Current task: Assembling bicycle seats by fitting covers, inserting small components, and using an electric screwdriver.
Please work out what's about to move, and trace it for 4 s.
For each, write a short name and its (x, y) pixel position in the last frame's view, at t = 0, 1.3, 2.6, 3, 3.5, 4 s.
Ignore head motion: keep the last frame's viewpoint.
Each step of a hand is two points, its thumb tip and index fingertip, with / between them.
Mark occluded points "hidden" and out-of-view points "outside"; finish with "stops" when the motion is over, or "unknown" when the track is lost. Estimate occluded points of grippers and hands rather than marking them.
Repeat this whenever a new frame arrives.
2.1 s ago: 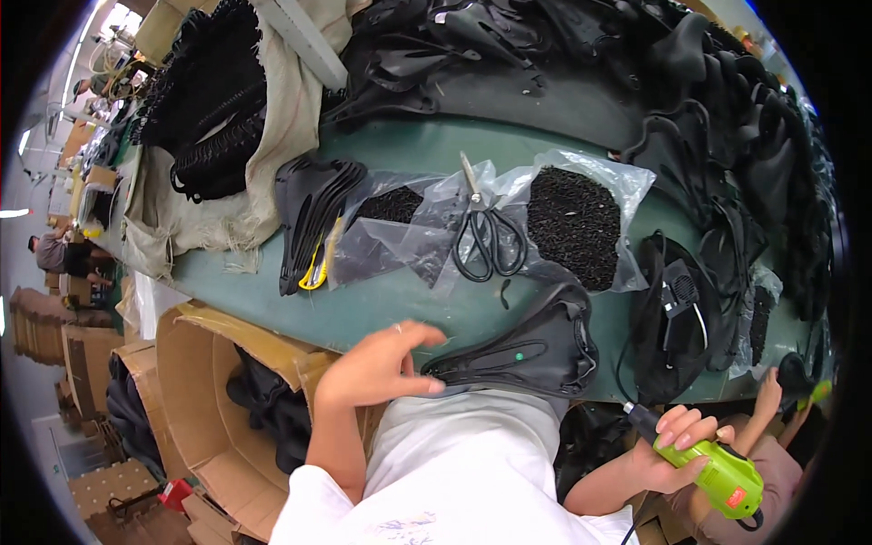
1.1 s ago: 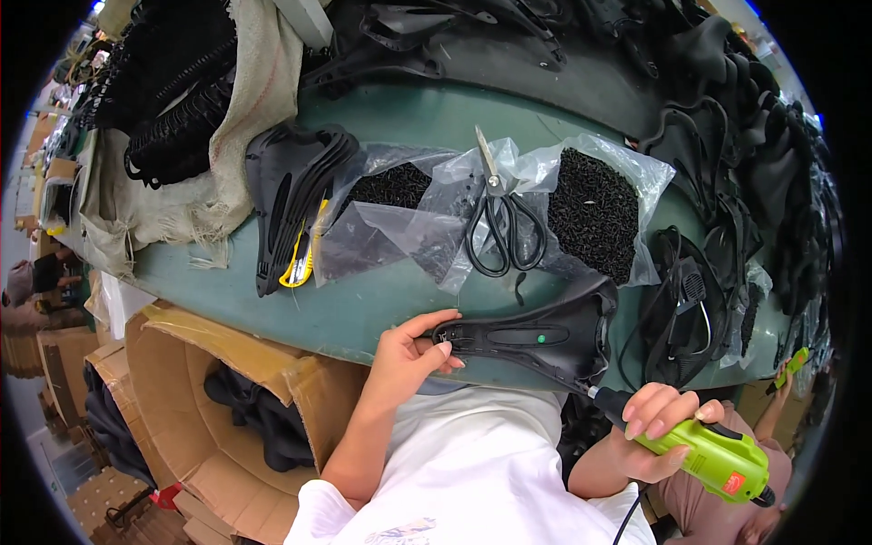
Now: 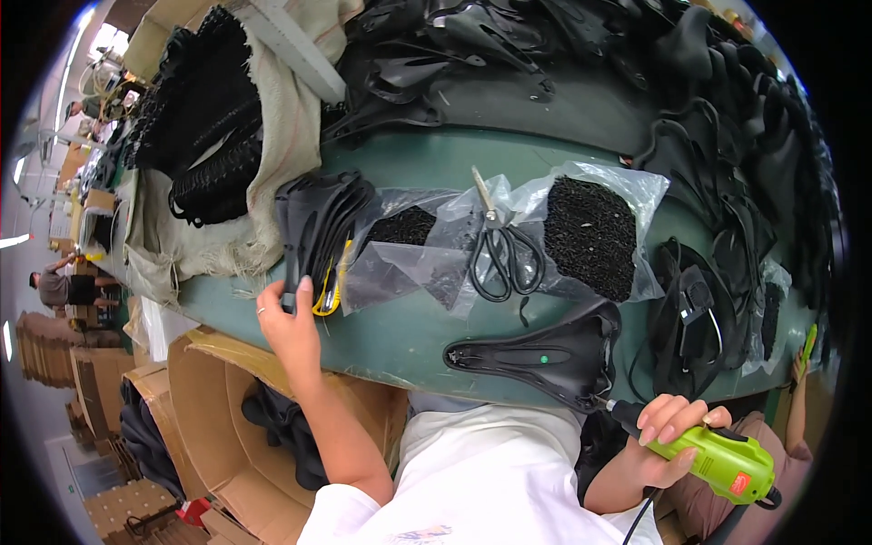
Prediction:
green electric screwdriver: (702, 452) (719, 467) (709, 454) (713, 456) (687, 454) (658, 434)
black plastic saddle rim frame: (313, 225) (563, 357) (558, 355) (549, 362) (548, 362) (540, 362)
left hand: (304, 284)/(282, 283) (547, 414)/(569, 377) (537, 390)/(591, 361) (534, 391)/(577, 368) (543, 387)/(571, 369) (549, 392)/(575, 373)
right hand: (687, 457)/(709, 415) (704, 466)/(723, 437) (679, 445)/(701, 418) (685, 452)/(708, 424) (631, 445)/(683, 410) (593, 411)/(641, 379)

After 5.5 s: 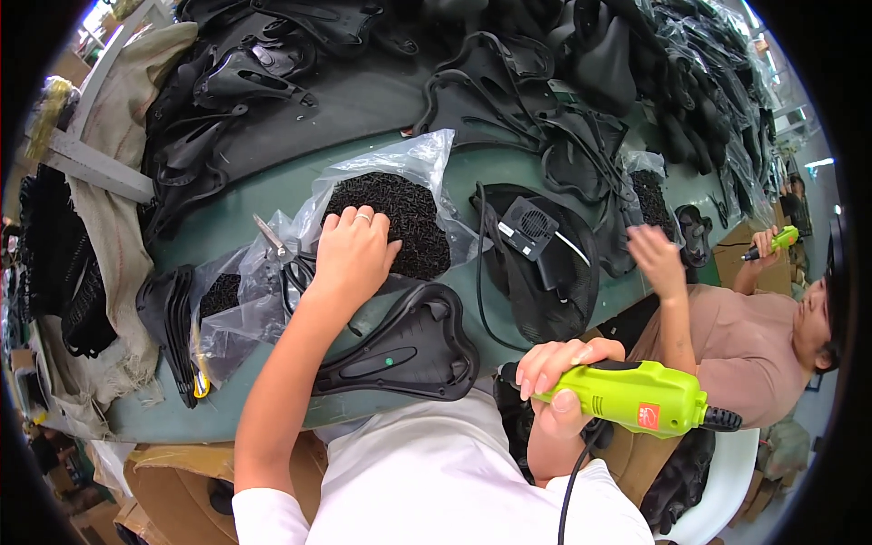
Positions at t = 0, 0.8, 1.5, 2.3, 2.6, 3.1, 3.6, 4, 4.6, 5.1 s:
green electric screwdriver: (620, 392) (612, 400) (603, 414) (361, 457) (327, 437) (292, 418) (311, 400) (410, 471) (524, 388) (563, 373)
black bicycle saddle with green dot: (402, 357) (402, 357) (402, 357) (399, 345) (393, 339) (384, 349) (380, 345) (400, 357) stops
black plastic saddle rim frame: (405, 354) (405, 354) (405, 354) (400, 340) (392, 336) (378, 348) (376, 345) (401, 354) stops
left hand: (390, 239)/(378, 236) (463, 371)/(460, 360) (413, 371)/(374, 343) (342, 367)/(333, 363) (346, 367)/(334, 362) (350, 372)/(334, 361) (350, 372)/(335, 361) (335, 374)/(325, 365) (385, 238)/(372, 235) (412, 270)/(406, 265)
right hand: (556, 398)/(582, 354) (572, 417)/(592, 366) (578, 434)/(601, 382) (333, 472)/(333, 424) (302, 446)/(306, 398) (280, 443)/(275, 397) (280, 419)/(292, 393) (367, 475)/(360, 418) (453, 391)/(484, 351) (486, 376)/(518, 333)

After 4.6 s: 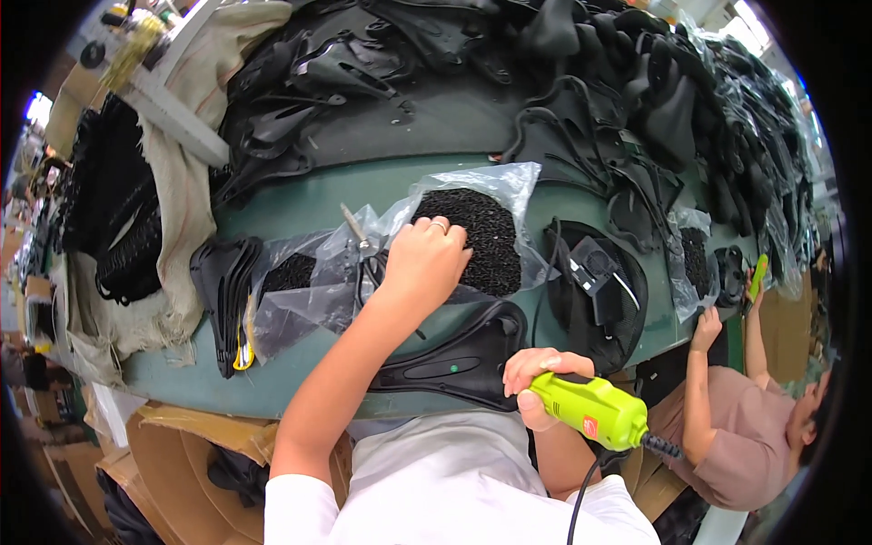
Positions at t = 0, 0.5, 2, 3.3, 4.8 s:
green electric screwdriver: (579, 403) (612, 395) (606, 309) (646, 382) (629, 450)
left hand: (465, 252)/(453, 247) (487, 285)/(483, 281) (474, 244)/(462, 246) (476, 290)/(466, 329) (497, 387)/(473, 389)
right hand: (515, 399)/(551, 366) (550, 388)/(580, 355) (533, 287)/(565, 272) (597, 396)/(624, 346) (582, 455)/(614, 423)

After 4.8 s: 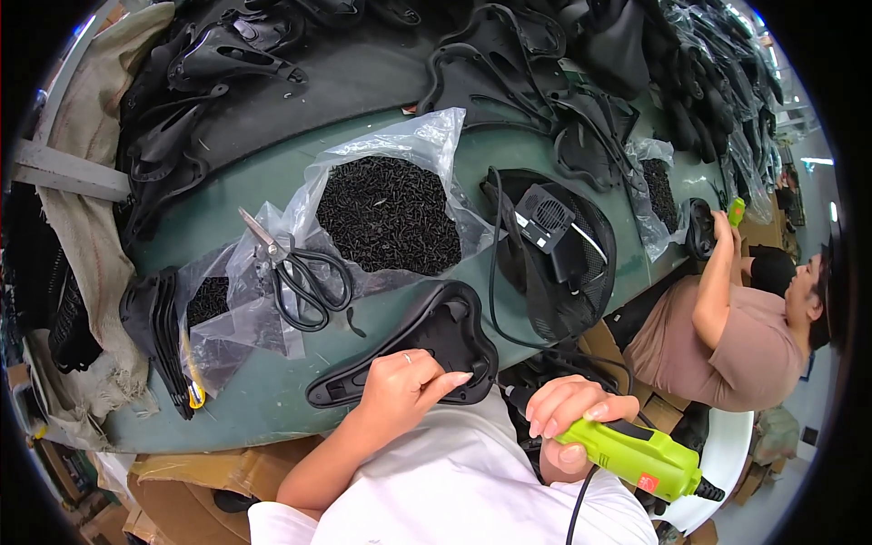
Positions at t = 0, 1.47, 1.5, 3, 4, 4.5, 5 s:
green electric screwdriver: (616, 446) (622, 477) (621, 476) (626, 443) (572, 463) (613, 456) (623, 444)
left hand: (458, 374)/(432, 381) (465, 401)/(473, 395) (465, 400)/(472, 394) (465, 389)/(455, 382) (451, 408)/(453, 381) (445, 376)/(440, 357) (381, 233)/(370, 231)
right hand: (562, 456)/(595, 415) (554, 494)/(604, 442) (548, 495)/(598, 447) (558, 466)/(596, 412) (486, 478)/(509, 437) (520, 488)/(553, 445) (537, 478)/(569, 426)

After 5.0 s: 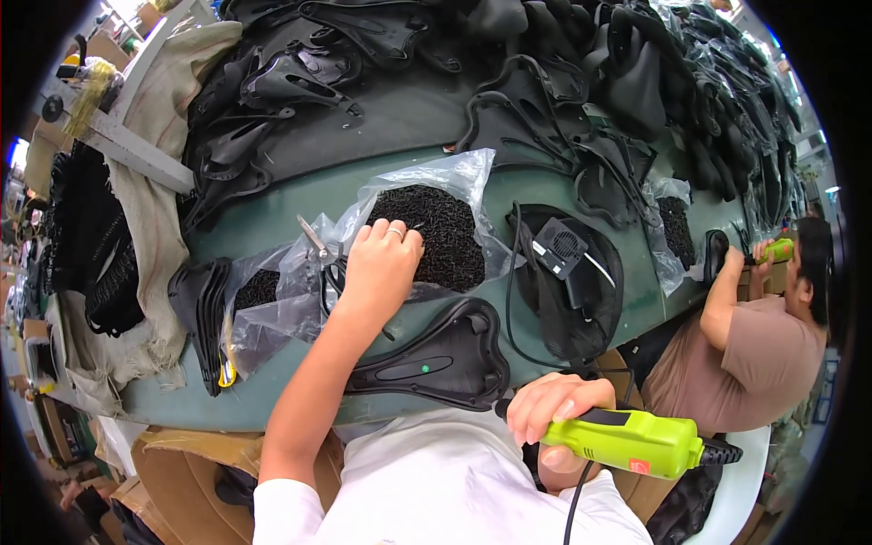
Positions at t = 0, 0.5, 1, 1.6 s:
green electric screwdriver: (613, 437) (608, 421) (594, 391) (551, 340)
left hand: (417, 253)/(407, 250) (462, 383)/(454, 377) (459, 350)/(435, 314) (448, 341)/(431, 331)
right hand: (531, 466)/(562, 415) (533, 440)/(572, 387) (525, 386)/(555, 344) (462, 338)/(498, 300)

